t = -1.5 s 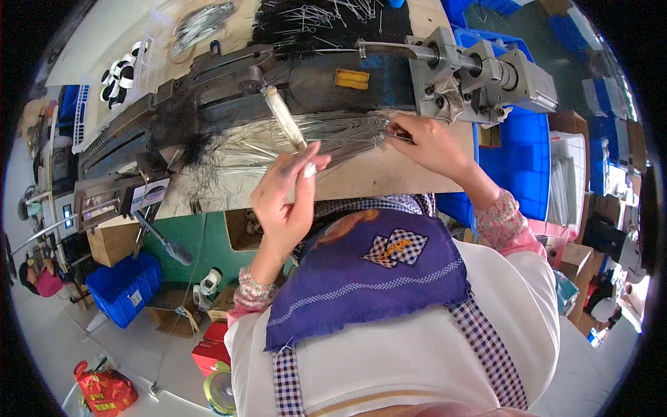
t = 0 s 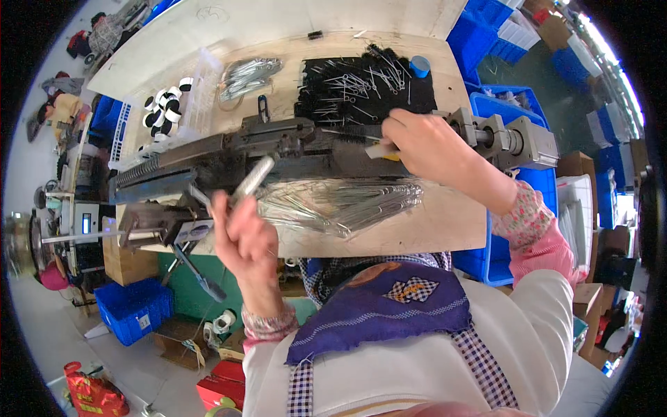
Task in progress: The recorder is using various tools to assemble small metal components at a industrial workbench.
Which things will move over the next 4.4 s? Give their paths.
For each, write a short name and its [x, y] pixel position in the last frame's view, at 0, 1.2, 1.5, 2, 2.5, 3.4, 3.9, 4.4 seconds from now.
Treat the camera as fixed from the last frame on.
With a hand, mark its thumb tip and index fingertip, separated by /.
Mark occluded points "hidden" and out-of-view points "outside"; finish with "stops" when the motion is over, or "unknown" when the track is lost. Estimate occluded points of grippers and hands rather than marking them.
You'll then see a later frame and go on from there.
small yellow tray: [392, 156] [392, 156] [395, 158] [398, 160] [401, 191] [340, 123] [330, 126] hidden
flat metal comb: [379, 150] [330, 122] [337, 150] [391, 140] [392, 176] [362, 142] [341, 120] hidden
silver clamp lever: [251, 180] [284, 168] [318, 180] stops
looped wire brush stem: hidden [316, 124] [335, 121] [362, 118] [367, 126] stops
left hand: [220, 203]/[219, 216] [265, 148]/[309, 151] [297, 192]/[299, 192] [221, 214]/[230, 208] [350, 127]/[360, 138] [306, 125]/[361, 113] [293, 141]/[344, 123] [291, 136]/[343, 123]
right hand: [393, 148]/[395, 139] [328, 127]/[328, 118] [346, 141]/[333, 130] [397, 147]/[403, 137] [409, 176]/[413, 170] [362, 100]/[346, 92] [362, 121]/[350, 114] [353, 128]/[339, 117]

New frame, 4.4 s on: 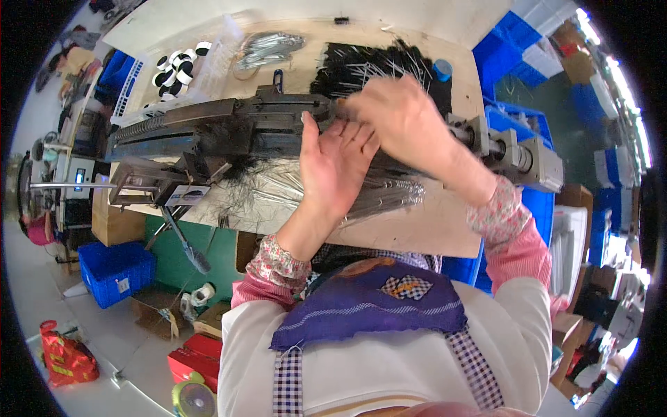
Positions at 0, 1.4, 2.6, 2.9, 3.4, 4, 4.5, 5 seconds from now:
small yellow tray: hidden [395, 145] [395, 145] [395, 145] [395, 145] [379, 139] [388, 160] [394, 178]
flat metal comb: hidden [501, 178] hidden hidden [348, 101] [370, 170] [380, 166] [389, 163]
blue-gray lever handle: [195, 257] [157, 258] [199, 255] stops
looped wire brush stem: hidden [426, 168] [400, 137] [394, 130] [329, 98] [371, 115] [371, 115] [383, 118]
left hand: [304, 113]/[359, 109] [167, 263]/[136, 262] [272, 208]/[289, 197] [401, 133]/[399, 142] [312, 159]/[334, 165] [212, 176]/[230, 183] [385, 142]/[389, 161] [355, 113]/[366, 128]
right hand: [369, 116]/[357, 102] [475, 168]/[478, 160] [405, 107]/[412, 104] [399, 118]/[404, 102] [342, 109]/[344, 99] [374, 168]/[374, 156] [402, 145]/[405, 139] [407, 165]/[409, 158]

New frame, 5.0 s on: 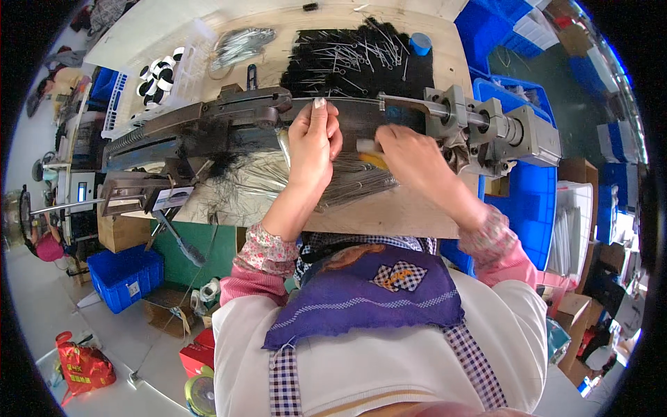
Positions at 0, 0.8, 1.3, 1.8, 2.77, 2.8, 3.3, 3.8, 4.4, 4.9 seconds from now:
small yellow tray: [373, 161] [319, 102] [330, 95] [316, 100] [306, 97] [304, 96] [353, 121] stops
flat metal comb: [367, 146] [335, 79] [340, 59] [319, 85] [351, 166] [352, 169] [363, 200] [422, 168] [393, 116] [355, 111]
silver clamp lever: [283, 144] [283, 144] [283, 144] [283, 144] [283, 144] [283, 144] [283, 144] [283, 144] [283, 144] [246, 139]
blue-gray lever handle: [192, 253] [192, 253] [192, 253] [192, 253] [192, 253] [192, 253] [192, 253] [163, 268] [192, 254] [192, 254]
left hand: [321, 99]/[335, 113] [326, 105]/[340, 117] [305, 91]/[355, 93] [269, 106]/[332, 89] [252, 109]/[309, 105] [252, 108]/[308, 105] [335, 114]/[347, 110] [174, 271]/[147, 272] [306, 199]/[318, 196] [215, 145]/[221, 151]
right hand: [386, 146]/[388, 139] [334, 92]/[344, 95] [337, 79]/[329, 83] [346, 84]/[327, 71] [340, 102]/[329, 87] [338, 108]/[327, 93] [375, 191]/[363, 183] [414, 179]/[403, 163] [365, 119]/[363, 109] [382, 107]/[376, 101]

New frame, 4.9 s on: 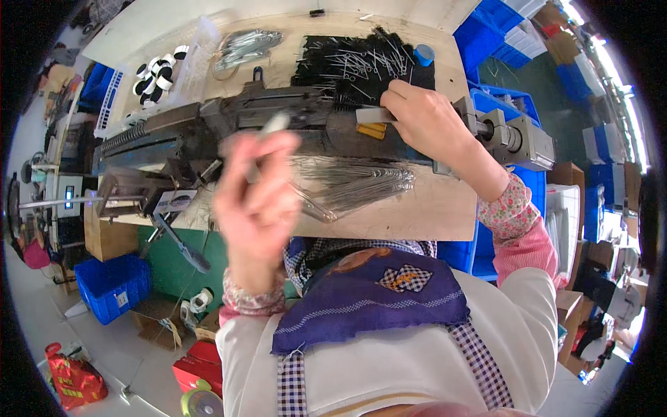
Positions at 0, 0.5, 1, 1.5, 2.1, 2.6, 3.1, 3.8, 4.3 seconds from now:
small yellow tray: [371, 129] [371, 129] [371, 129] [371, 129] [399, 171] [394, 77] [352, 101] [337, 99] [350, 110]
flat metal comb: [371, 116] [349, 102] [326, 90] [318, 110] [405, 158] [388, 59] [356, 70] [335, 93] [328, 94]
silver clamp lever: [269, 136] [239, 153] [239, 153] [306, 150] [317, 155] stops
looped wire brush stem: hidden [381, 112] [304, 88] [329, 94] [358, 102] [364, 104] hidden hidden hidden
left hand: [239, 138]/[248, 144] [381, 119]/[379, 121] [293, 158]/[313, 163] [329, 160]/[325, 159] [256, 162]/[273, 163] [342, 103]/[354, 115] [336, 100]/[377, 104] [286, 112]/[345, 97] [284, 104]/[344, 95]
right hand: [397, 113]/[392, 107] [388, 102]/[386, 89] [317, 102]/[321, 88] [337, 104]/[327, 95] [401, 155]/[412, 148] [408, 73]/[400, 61] [357, 90]/[348, 89] [356, 92]/[350, 89] [349, 95]/[338, 87]

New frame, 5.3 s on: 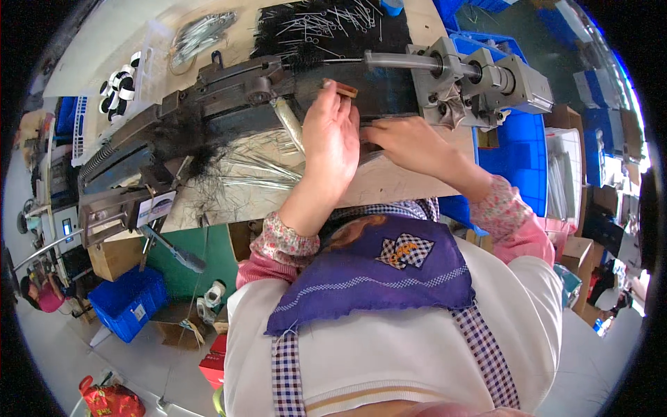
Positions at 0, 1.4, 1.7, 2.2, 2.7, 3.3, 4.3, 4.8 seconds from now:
small yellow tray: [345, 90] [344, 89] [344, 89] [344, 89] [344, 89] [344, 89] [439, 93] [317, 62]
flat metal comb: hidden [353, 59] [332, 74] [328, 63] [323, 50] [273, 72] [464, 81] [324, 39]
silver clamp lever: [289, 122] [289, 122] [229, 116] [208, 143] [241, 132] [277, 123] stops
looped wire brush stem: [336, 60] [328, 58] [318, 53] hidden hidden hidden hidden hidden
looped wire brush stem: hidden [310, 102] [328, 89] [355, 70] [274, 60] hidden [319, 63] [285, 65]
left hand: [321, 89]/[330, 85] [313, 129]/[324, 129] [200, 120]/[213, 124] [357, 78]/[357, 82] [235, 80]/[244, 60] [304, 119]/[294, 119] [338, 66]/[349, 82] [307, 66]/[326, 79]
right hand: [379, 145]/[373, 134] [364, 63]/[353, 54] [351, 70]/[342, 61] [339, 37]/[338, 24] [308, 62]/[303, 50] [297, 73]/[291, 63] [438, 73]/[441, 65] [324, 53]/[316, 51]

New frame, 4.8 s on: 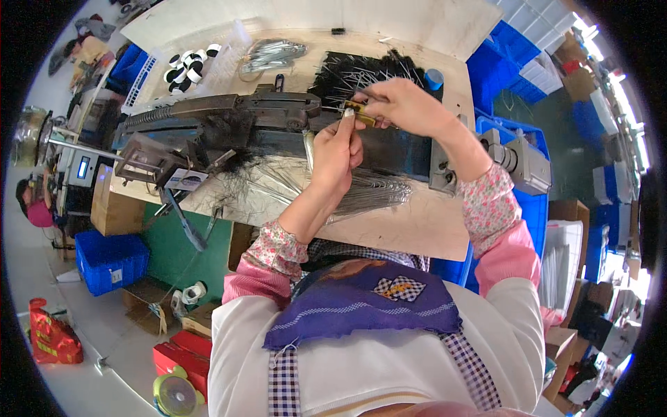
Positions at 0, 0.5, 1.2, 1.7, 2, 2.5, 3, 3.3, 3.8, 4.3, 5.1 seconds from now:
small yellow tray: [360, 114] [345, 113] [342, 108] [344, 111] [334, 106] [358, 125] [377, 144] stops
flat metal comb: [370, 96] [375, 79] [353, 105] [346, 90] [375, 113] [418, 154] [451, 192] [506, 166] [428, 136] [373, 127] [359, 108]
silver clamp lever: [310, 151] [310, 151] [310, 151] [310, 151] [310, 151] [310, 151] [310, 151] [310, 151] [310, 151] [292, 134] [242, 147]
blue-gray lever handle: [194, 237] [194, 237] [194, 237] [194, 237] [194, 237] [194, 237] [194, 237] [167, 238] [197, 234] stops
looped wire brush stem: [333, 108] [370, 116] [370, 116] [370, 116] [370, 116] [370, 116] [370, 116] [370, 116] [370, 116] [362, 104] hidden
looped wire brush stem: hidden hidden hidden hidden hidden hidden [406, 185] [445, 181] hidden hidden [344, 107]
left hand: [351, 115]/[362, 130] [299, 105]/[360, 108] [302, 110]/[350, 110] [295, 112]/[349, 110] [294, 108]/[326, 128] [339, 124]/[351, 122] [198, 216]/[170, 200] [177, 241]/[146, 244] [328, 199]/[335, 201] [263, 127]/[279, 130] [324, 118]/[329, 117]
right hand: [367, 108]/[361, 105] [392, 95]/[382, 69] [372, 111]/[366, 104] [366, 91]/[360, 83] [364, 120]/[352, 99] [409, 194]/[408, 180] [434, 188]/[435, 176] [483, 158]/[478, 154] [397, 135]/[390, 130] [390, 126]/[380, 116] [357, 116]/[353, 106]

